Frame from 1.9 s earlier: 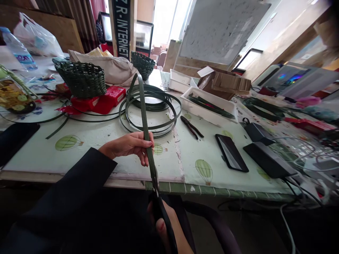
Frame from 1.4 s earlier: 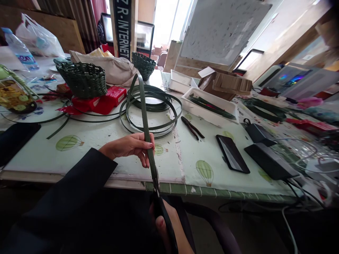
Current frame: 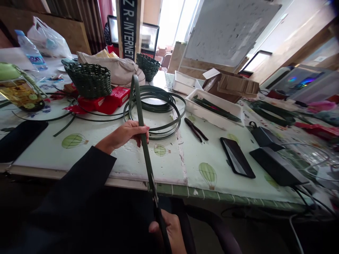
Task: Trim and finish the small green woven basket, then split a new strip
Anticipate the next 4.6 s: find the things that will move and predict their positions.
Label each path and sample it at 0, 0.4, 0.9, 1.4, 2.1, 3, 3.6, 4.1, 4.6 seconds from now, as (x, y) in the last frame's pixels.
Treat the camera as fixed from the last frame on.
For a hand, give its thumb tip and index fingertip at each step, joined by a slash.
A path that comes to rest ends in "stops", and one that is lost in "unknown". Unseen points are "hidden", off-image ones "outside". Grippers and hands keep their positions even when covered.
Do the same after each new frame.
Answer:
long coiled green plastic strip: (141, 120) (142, 120) (143, 120) (143, 121) (148, 127) (140, 118) (132, 101) (135, 106) (137, 108)
black-handled scissors: (158, 213) (160, 214) (160, 210) (159, 210) (162, 208) (160, 208) (161, 145) (165, 150) (166, 150)
left hand: (150, 128)/(149, 139) (151, 133)/(149, 140) (153, 134)/(151, 143) (153, 133)/(151, 141) (158, 139)/(156, 148) (150, 126)/(148, 135) (129, 79)/(131, 91) (132, 87)/(135, 100) (133, 87)/(136, 100)
right hand: (150, 219)/(149, 234) (153, 222)/(157, 235) (154, 218)/(156, 227) (152, 218)/(151, 233) (156, 211)/(162, 224) (151, 212)/(152, 229) (150, 140)/(164, 153) (154, 154)/(170, 158) (156, 151)/(170, 161)

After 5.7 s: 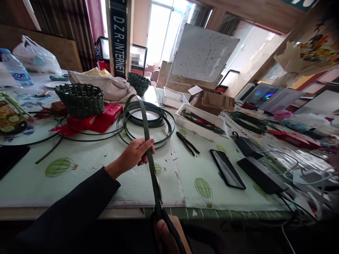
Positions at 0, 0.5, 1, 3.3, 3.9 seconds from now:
long coiled green plastic strip: (147, 133) (147, 132) (146, 132) (141, 122) (153, 129)
black-handled scissors: hidden (162, 215) (161, 214) (167, 232) (175, 231)
left hand: (154, 140)/(153, 152) (154, 140)/(154, 153) (154, 140)/(153, 154) (145, 126)/(147, 139) (156, 134)/(160, 147)

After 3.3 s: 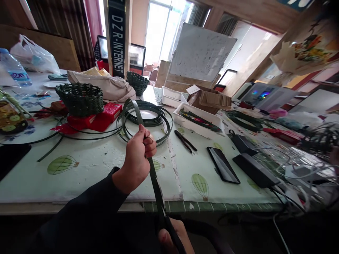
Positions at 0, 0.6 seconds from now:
long coiled green plastic strip: (140, 120) (151, 127)
black-handled scissors: (165, 222) (172, 221)
left hand: (144, 124)/(146, 136) (154, 131)/(158, 144)
right hand: (161, 227)/(167, 245) (170, 227)/(173, 241)

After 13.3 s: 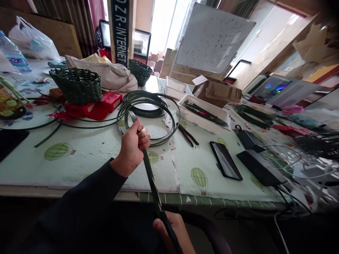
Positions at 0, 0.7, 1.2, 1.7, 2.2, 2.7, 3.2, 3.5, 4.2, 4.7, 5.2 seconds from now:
long coiled green plastic strip: (133, 117) (140, 122) (139, 121) (144, 125) (144, 126) (129, 120) (130, 122) (129, 121) (134, 121) (133, 121) (138, 123)
black-handled scissors: hidden hidden (162, 216) (163, 209) (162, 213) (160, 222) (160, 217) (159, 216) (159, 208) stops
left hand: (140, 118)/(139, 130) (146, 125)/(145, 138) (145, 124)/(144, 137) (152, 129)/(149, 143) (152, 130)/(150, 144) (136, 117)/(135, 127) (139, 120)/(138, 131) (138, 119)/(136, 130) (141, 122)/(141, 133) (141, 122)/(140, 133) (145, 126)/(144, 139)

